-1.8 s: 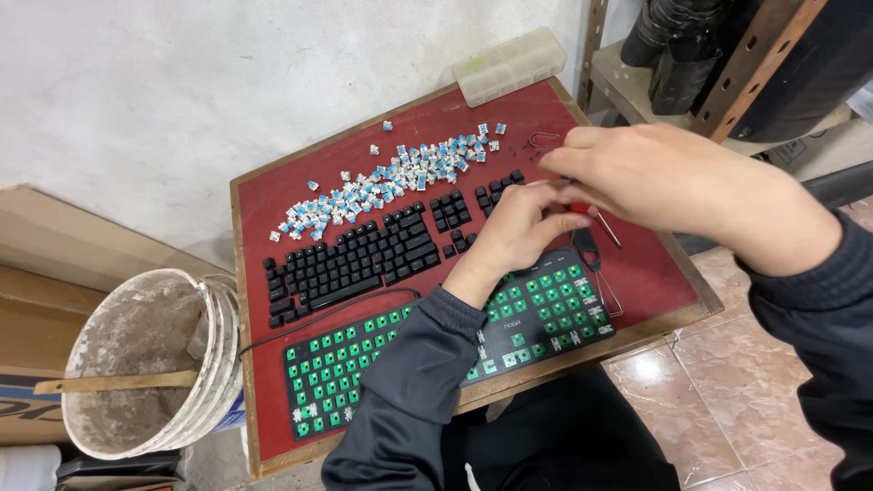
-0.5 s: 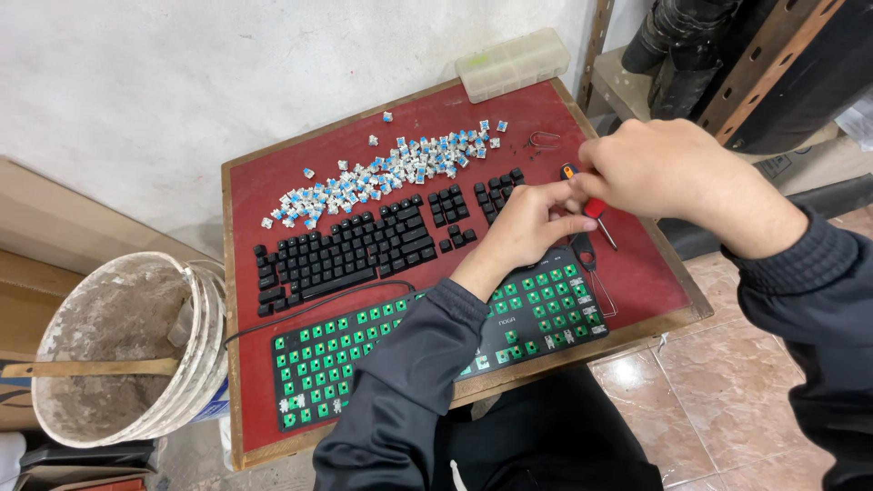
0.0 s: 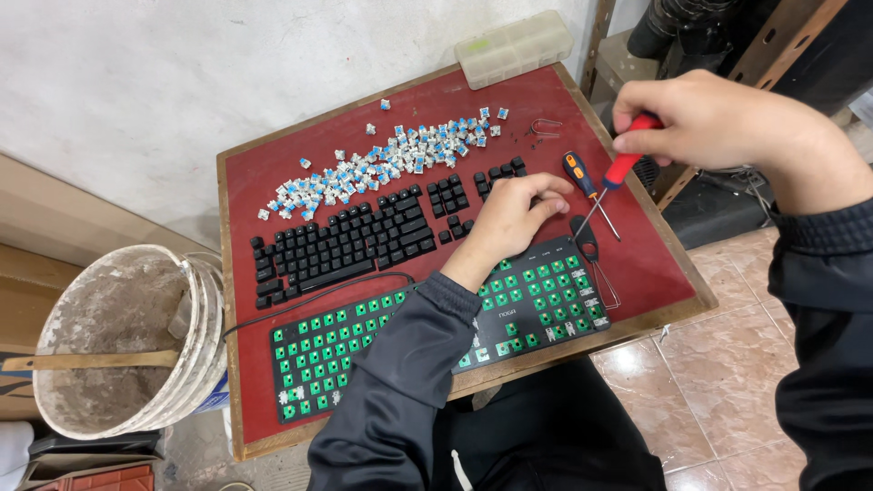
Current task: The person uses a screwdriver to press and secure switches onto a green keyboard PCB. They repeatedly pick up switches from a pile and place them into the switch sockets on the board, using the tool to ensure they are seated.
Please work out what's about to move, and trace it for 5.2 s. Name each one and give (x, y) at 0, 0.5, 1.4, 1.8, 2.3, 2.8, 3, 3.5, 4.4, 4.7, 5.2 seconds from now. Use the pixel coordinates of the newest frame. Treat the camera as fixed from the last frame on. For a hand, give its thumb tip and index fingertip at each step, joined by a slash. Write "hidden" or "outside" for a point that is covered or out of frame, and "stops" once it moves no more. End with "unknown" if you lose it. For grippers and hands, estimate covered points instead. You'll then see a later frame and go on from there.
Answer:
red-handled screwdriver: (623, 162) (666, 148) (606, 189) (604, 184) (605, 189) (606, 201) (606, 206) (600, 197) (665, 183) (683, 175) (674, 158)
navy and orange screwdriver: (581, 176) (581, 176) (581, 176) (581, 176) (581, 176) (577, 168) (583, 182) (574, 184) (551, 198) stops
left hand: (562, 201)/(572, 192) (568, 239)/(565, 237) (569, 256)/(573, 262) (557, 235)/(572, 238) (553, 232)/(552, 242) (563, 241)/(560, 245) (571, 240)/(562, 245) (568, 235)/(576, 237) (564, 238)/(570, 236) (567, 240)/(572, 236) (573, 243)/(578, 237)
right hand: (618, 149)/(629, 145) (672, 142)/(699, 142) (618, 180)/(619, 169) (601, 196)/(619, 178) (604, 179)/(614, 164) (567, 168)/(581, 156) (578, 162)/(585, 159) (572, 166)/(577, 158) (656, 191)/(676, 169) (702, 161)/(714, 129) (691, 149)/(696, 116)

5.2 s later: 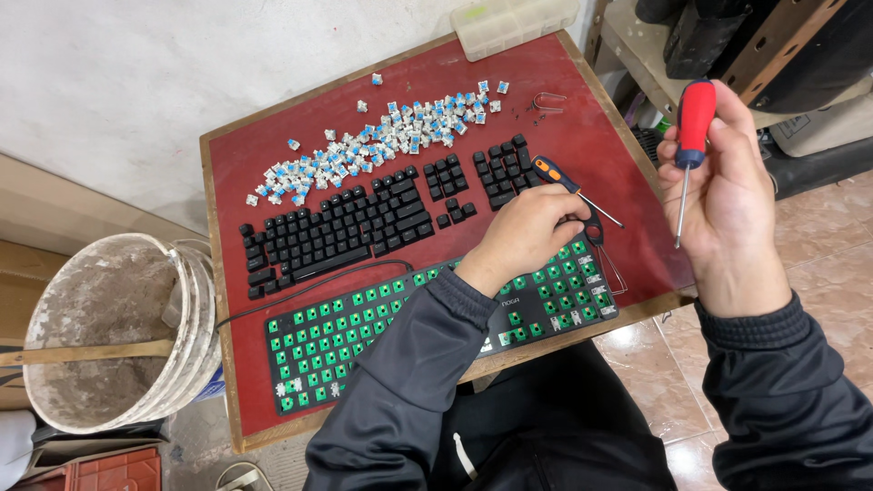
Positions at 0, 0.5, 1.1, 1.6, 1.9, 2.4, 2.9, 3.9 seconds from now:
red-handled screwdriver: (693, 134) (671, 140) (622, 150) (616, 161) (610, 176) (616, 174) (628, 174) (604, 171)
left hand: (580, 225)/(584, 219) (562, 217)/(577, 216) stops
right hand: (709, 122)/(715, 86) (676, 140)/(727, 87) (627, 154)/(663, 108) (624, 172)/(652, 125) (624, 184)/(626, 137) (633, 175)/(639, 135) (621, 156)/(712, 149) (606, 188)/(636, 155)

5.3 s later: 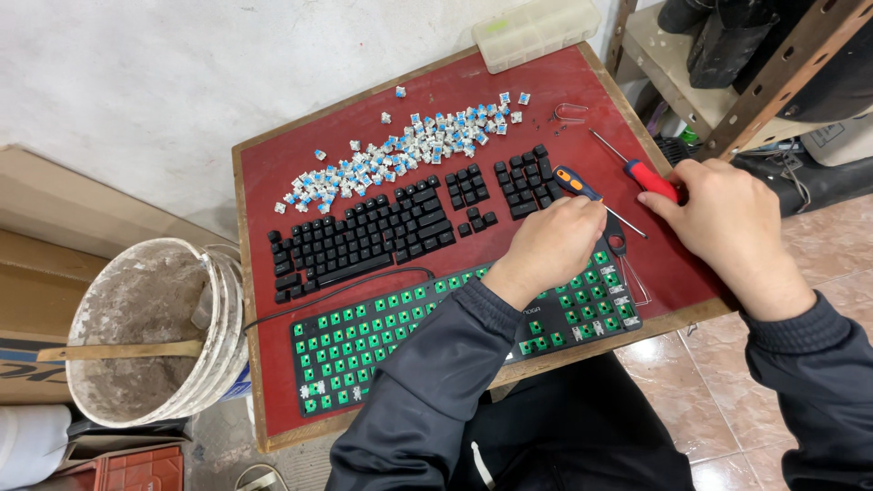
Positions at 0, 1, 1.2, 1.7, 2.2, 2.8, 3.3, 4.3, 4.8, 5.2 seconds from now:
red-handled screwdriver: (651, 181) (608, 205) stops
navy and orange screwdriver: (577, 185) (610, 155) (646, 149) (639, 160) (634, 166) (594, 149) (615, 182) (608, 149) stops
left hand: (590, 232)/(591, 234) (562, 206)/(568, 211) (581, 219)/(585, 224) (583, 227)/(591, 228) (582, 227)/(592, 228) (582, 227)/(592, 229) (598, 237)/(598, 229) (596, 246)/(587, 245) (594, 243)/(589, 241) (525, 165)/(534, 166)
right hand: (643, 198)/(679, 191) (609, 155)/(630, 161) (647, 150)/(646, 152) (640, 164)/(643, 132) (641, 179)/(636, 142) (601, 161)/(600, 128) (602, 199)/(642, 166) (608, 160)/(607, 126) (625, 153)/(629, 126) (615, 200)/(621, 200)

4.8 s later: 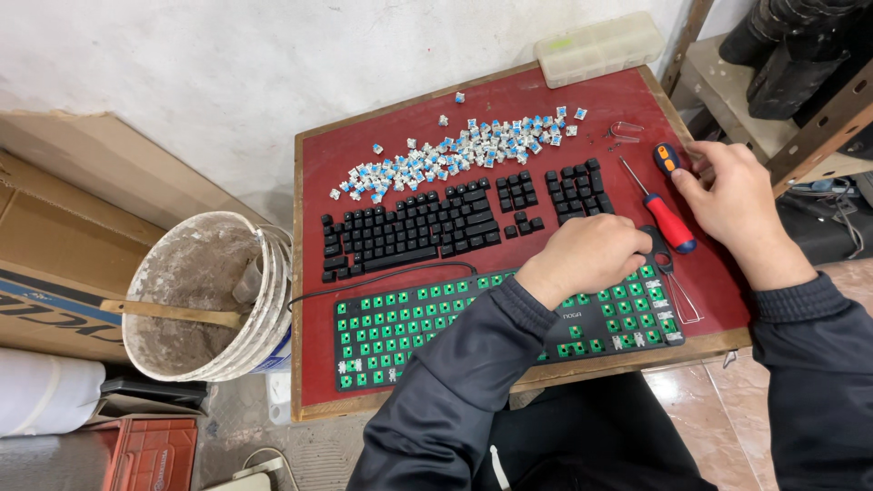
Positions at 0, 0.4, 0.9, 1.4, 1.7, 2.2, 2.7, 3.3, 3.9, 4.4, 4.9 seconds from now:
red-handled screwdriver: (664, 218) (667, 212) (668, 210) (694, 193) (702, 188) (689, 194) (694, 193) (697, 197) (664, 194) (646, 206) (623, 202)
left hand: (641, 259)/(636, 257) (579, 176)/(587, 178) (577, 136)/(588, 138) (599, 166)/(584, 176) (583, 242)/(577, 248) (570, 254)/(575, 257) (583, 254)/(579, 260) (590, 261)/(582, 256) (583, 254)/(586, 255) stops
right hand: (679, 175)/(685, 149) (666, 218)/(672, 220) (653, 232)/(662, 219) (689, 213)/(692, 190) (717, 199)/(719, 187) (708, 201)/(716, 189) (715, 196)/(725, 185) (716, 170)/(703, 168) (682, 188)/(670, 181) (668, 200)/(656, 191) (631, 208)/(615, 185)

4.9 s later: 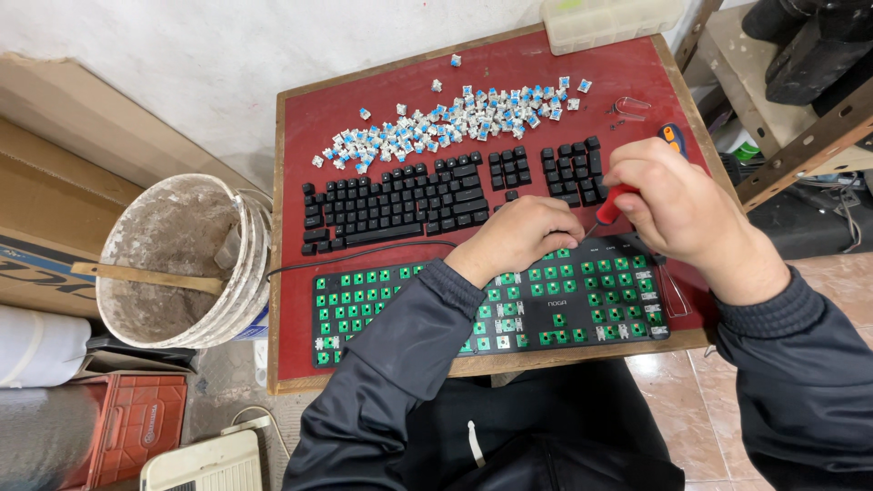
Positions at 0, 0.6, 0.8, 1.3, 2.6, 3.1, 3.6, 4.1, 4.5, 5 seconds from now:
red-handled screwdriver: (611, 207) (606, 210) (604, 211) (602, 208) (604, 198) (601, 202) (596, 202) (590, 202) (587, 193) (584, 214)
right hand: (625, 201)/(610, 175) (618, 214)/(601, 179) (618, 219)/(601, 183) (605, 216)/(596, 184) (625, 188)/(611, 161) (588, 181)/(659, 163) (589, 192)/(659, 169) (625, 199)/(583, 178) (586, 209)/(606, 160) (564, 191)/(635, 187)

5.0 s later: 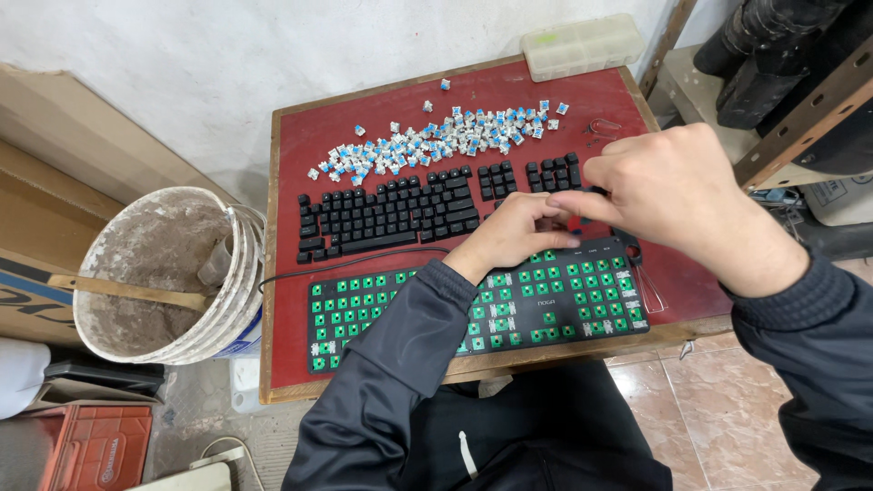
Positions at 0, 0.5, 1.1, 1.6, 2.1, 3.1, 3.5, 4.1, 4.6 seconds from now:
red-handled screwdriver: (577, 218) (586, 206) (589, 212) (588, 211) (591, 203) (586, 205) (583, 210) (587, 207) (581, 200)
right hand: (559, 197)/(622, 193) (592, 203)/(621, 178) (585, 201)/(640, 180) (607, 205)/(609, 184) (619, 191)/(591, 169) (583, 188)/(619, 169) (547, 181)/(613, 187) (575, 199)/(625, 184) (627, 194)/(576, 186)

